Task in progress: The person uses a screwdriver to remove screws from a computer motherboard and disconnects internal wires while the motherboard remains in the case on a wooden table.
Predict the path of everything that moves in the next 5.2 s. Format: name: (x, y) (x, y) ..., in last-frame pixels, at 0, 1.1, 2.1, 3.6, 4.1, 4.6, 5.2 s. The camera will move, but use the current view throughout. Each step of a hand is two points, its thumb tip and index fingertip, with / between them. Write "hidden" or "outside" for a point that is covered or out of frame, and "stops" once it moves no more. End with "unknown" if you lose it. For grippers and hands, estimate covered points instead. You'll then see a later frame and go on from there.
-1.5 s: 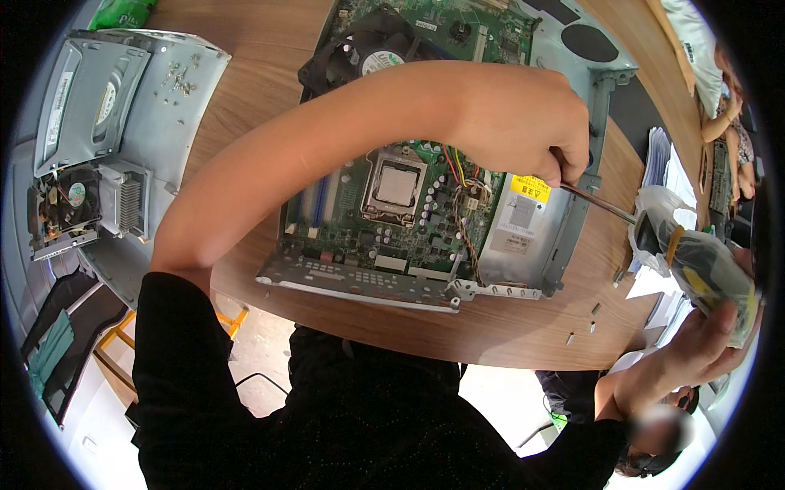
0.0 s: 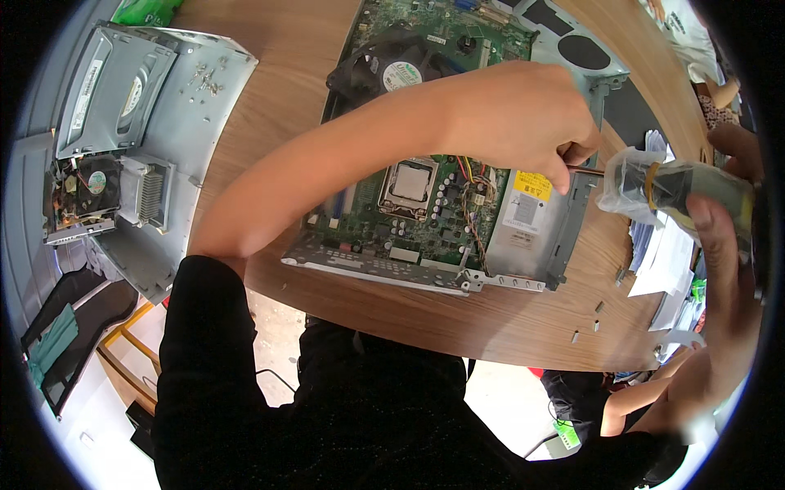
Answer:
plastic-wrapped yellow and black screwdriver: (662, 190) (673, 177) (696, 229) (598, 331) (599, 327) (600, 323) (601, 319)
left hand: (559, 175)/(564, 150) (557, 183)/(562, 154) (529, 173)/(528, 154) (405, 330)/(427, 313) (417, 328)/(429, 319) stops
right hand: (704, 227)/(710, 157) (684, 244)/(700, 157) unknown

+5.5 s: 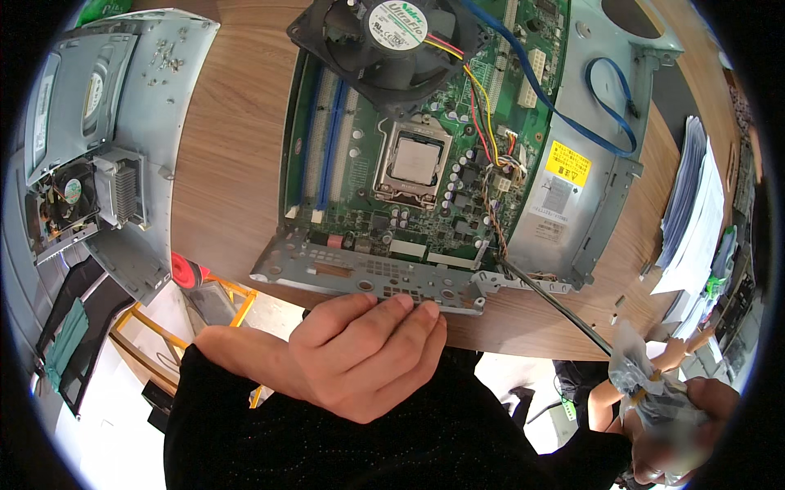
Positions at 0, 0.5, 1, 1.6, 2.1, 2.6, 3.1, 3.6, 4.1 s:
plastic-wrapped yellow and black screwdriver: (628, 369) (612, 380) (597, 437) (615, 434) (611, 449) (602, 455) (612, 439) (628, 387) (623, 402)
left hand: (414, 334)/(433, 326) (418, 334)/(444, 324) (565, 388)/(625, 348) (558, 404)/(618, 362) (576, 415)/(641, 378) (574, 416)/(621, 387) (581, 398)/(631, 373) (536, 361)/(630, 300) (581, 382)/(642, 339)

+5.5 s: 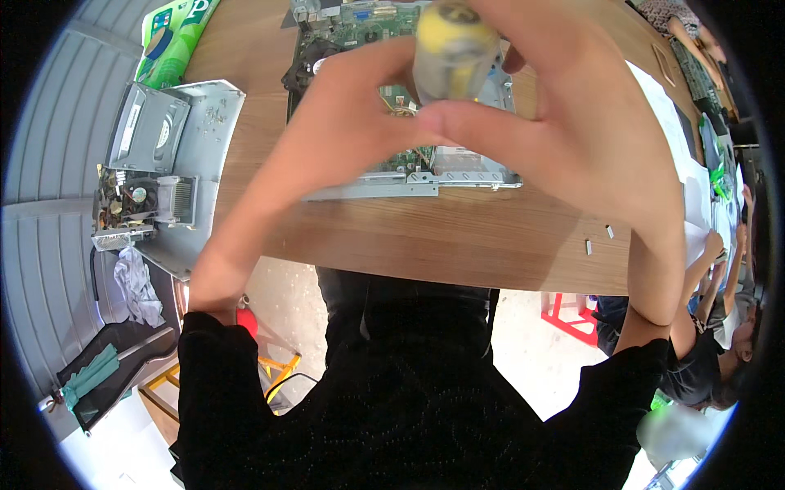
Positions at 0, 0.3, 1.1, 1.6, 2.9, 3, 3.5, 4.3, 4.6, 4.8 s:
plastic-wrapped yellow and black screwdriver: (451, 67) (502, 98) hidden hidden (599, 237) (595, 236) (529, 257) (523, 238) (508, 240) (508, 236)
left hand: (450, 138)/(450, 83) (411, 133)/(422, 92) (411, 169)/(415, 160) (414, 184)/(415, 174) (196, 117)/(195, 103) (201, 119)/(200, 104) (391, 150)/(395, 135) (374, 178)/(389, 165) (377, 179)/(387, 168) (372, 179)/(383, 166)
right hand: (438, 112)/(431, 8) (487, 75)/outside unknown

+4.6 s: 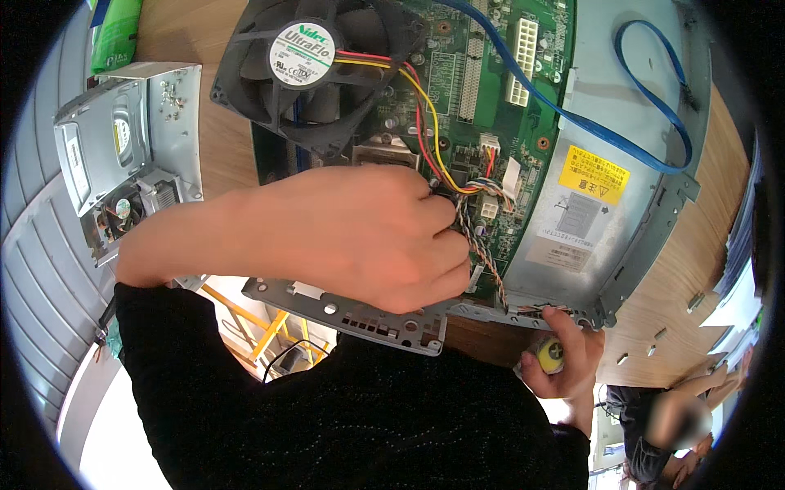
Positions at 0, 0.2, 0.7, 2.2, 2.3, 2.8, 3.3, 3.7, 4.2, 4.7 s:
plastic-wrapped yellow and black screwdriver: (543, 359) (546, 356) (548, 364) (542, 362) (539, 362) (546, 360) (544, 360) (542, 353) (547, 339) (544, 334)
left hand: (409, 254)/(428, 245) (399, 260)/(420, 246) (348, 339)/(325, 326) (303, 332)/(297, 318) (290, 330)/(289, 314) (307, 328)/(295, 310) (340, 318)/(327, 313) (355, 298)/(343, 299) (338, 248)/(325, 252) (340, 237)/(332, 243)
right hand: (527, 357)/(542, 312) (527, 359)/(538, 319) (538, 375)/(555, 332) (521, 355)/(529, 316) (520, 358)/(527, 320) (525, 356)/(533, 316) (523, 357)/(535, 318) (532, 341)/(544, 299) (553, 308)/(575, 266) (554, 300)/(578, 259)

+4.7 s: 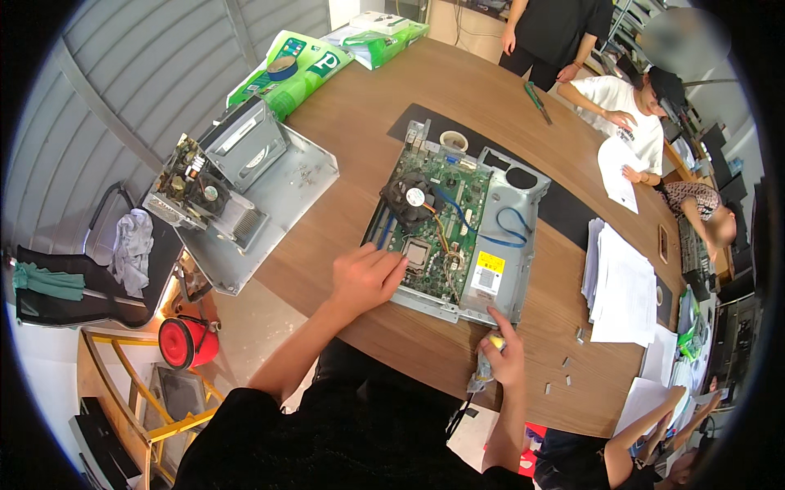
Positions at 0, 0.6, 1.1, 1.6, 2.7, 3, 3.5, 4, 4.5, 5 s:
left hand: (401, 260)/(397, 261) (394, 266)/(391, 265) (389, 265)/(387, 267) (391, 260)/(387, 265) (390, 260)/(389, 262) (389, 260)/(388, 263) (390, 260)/(388, 263) (389, 261)/(390, 262) (403, 262)/(400, 259) (453, 302)/(447, 296)

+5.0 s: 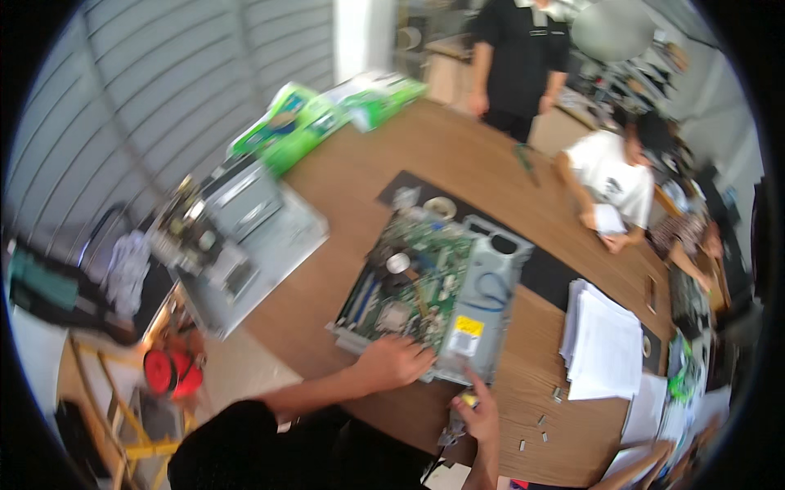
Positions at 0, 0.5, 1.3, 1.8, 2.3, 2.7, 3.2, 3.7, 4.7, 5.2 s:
plastic-wrapped yellow and black screwdriver: (456, 425) (460, 427) (456, 429) (456, 428) (458, 432) (454, 431) (453, 431) (490, 432) (499, 419) (497, 416)
left hand: (427, 364)/(421, 358) (431, 361)/(426, 356) (433, 358)/(428, 353) (432, 359)/(427, 354) (434, 367)/(425, 362) (327, 245)/(327, 239) (297, 232)/(296, 231) (385, 365)/(390, 360) (395, 356)/(408, 352) (392, 354)/(405, 352)
right hand: (453, 401)/(465, 372) (461, 397)/(477, 366) (460, 400)/(473, 369) (459, 398)/(472, 370) (461, 402)/(467, 381) (461, 402)/(472, 375) (457, 405)/(466, 379) (553, 414)/(544, 399) (553, 438)/(547, 419) (552, 436)/(544, 417)

